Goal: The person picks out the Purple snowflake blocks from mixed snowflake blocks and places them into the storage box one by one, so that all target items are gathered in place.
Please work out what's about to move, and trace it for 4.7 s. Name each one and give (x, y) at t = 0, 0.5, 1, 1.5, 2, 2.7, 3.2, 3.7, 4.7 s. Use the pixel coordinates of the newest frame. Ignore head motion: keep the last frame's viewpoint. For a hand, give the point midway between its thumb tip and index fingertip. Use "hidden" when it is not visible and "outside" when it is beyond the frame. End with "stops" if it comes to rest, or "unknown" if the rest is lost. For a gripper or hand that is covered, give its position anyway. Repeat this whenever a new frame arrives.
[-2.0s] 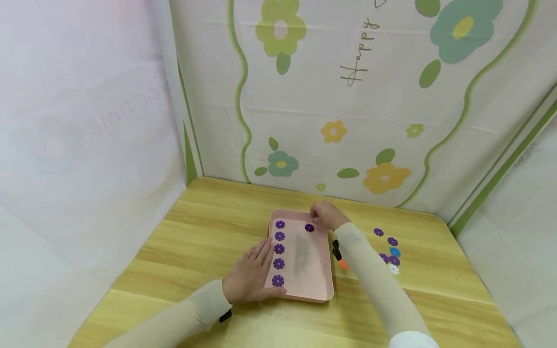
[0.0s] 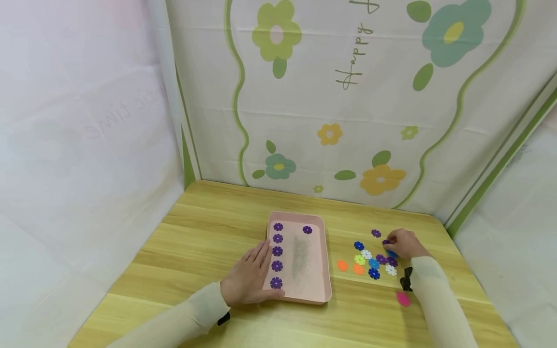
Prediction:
purple snowflake block: (387, 243) (385, 244) (369, 237) (336, 229) (311, 233) (307, 239) stops
right hand: (389, 246) (390, 246) (373, 237) (339, 228) (312, 231) (309, 237) (316, 233) (351, 244) (380, 263)

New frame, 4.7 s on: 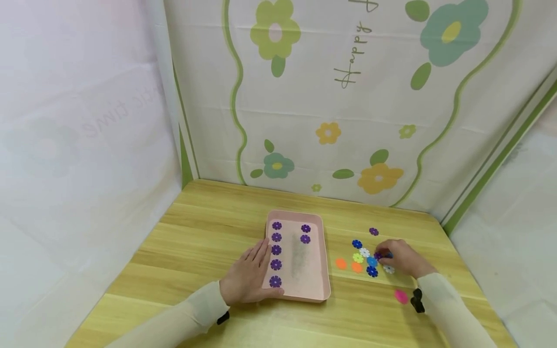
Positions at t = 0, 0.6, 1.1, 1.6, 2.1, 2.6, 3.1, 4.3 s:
purple snowflake block: (379, 256) (378, 253) (367, 242) (336, 235) (313, 241) (307, 249) stops
right hand: (379, 261) (379, 256) (370, 242) (339, 235) (314, 240) (307, 247) (308, 243) (398, 259)

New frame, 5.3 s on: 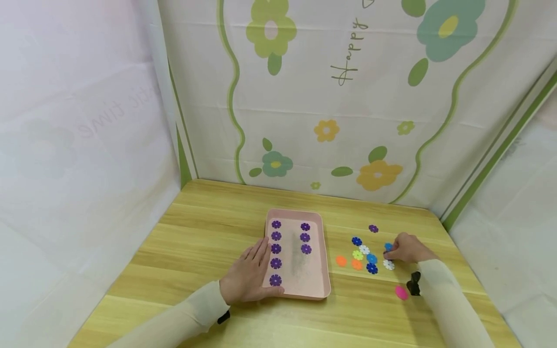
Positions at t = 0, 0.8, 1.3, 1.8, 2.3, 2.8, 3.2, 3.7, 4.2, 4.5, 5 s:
purple snowflake block: (388, 255) (367, 243) (334, 240) (314, 254) (307, 262) stops
purple snowflake block: (373, 228) (373, 228) (373, 228) (373, 228) (373, 228) (373, 228) (373, 228) (373, 228) (372, 228) (373, 229) (371, 240)
right hand: (394, 260) (372, 243) (338, 239) (315, 251) (308, 258) (308, 251) (329, 229) (367, 219) (374, 228) (372, 233) (374, 240)

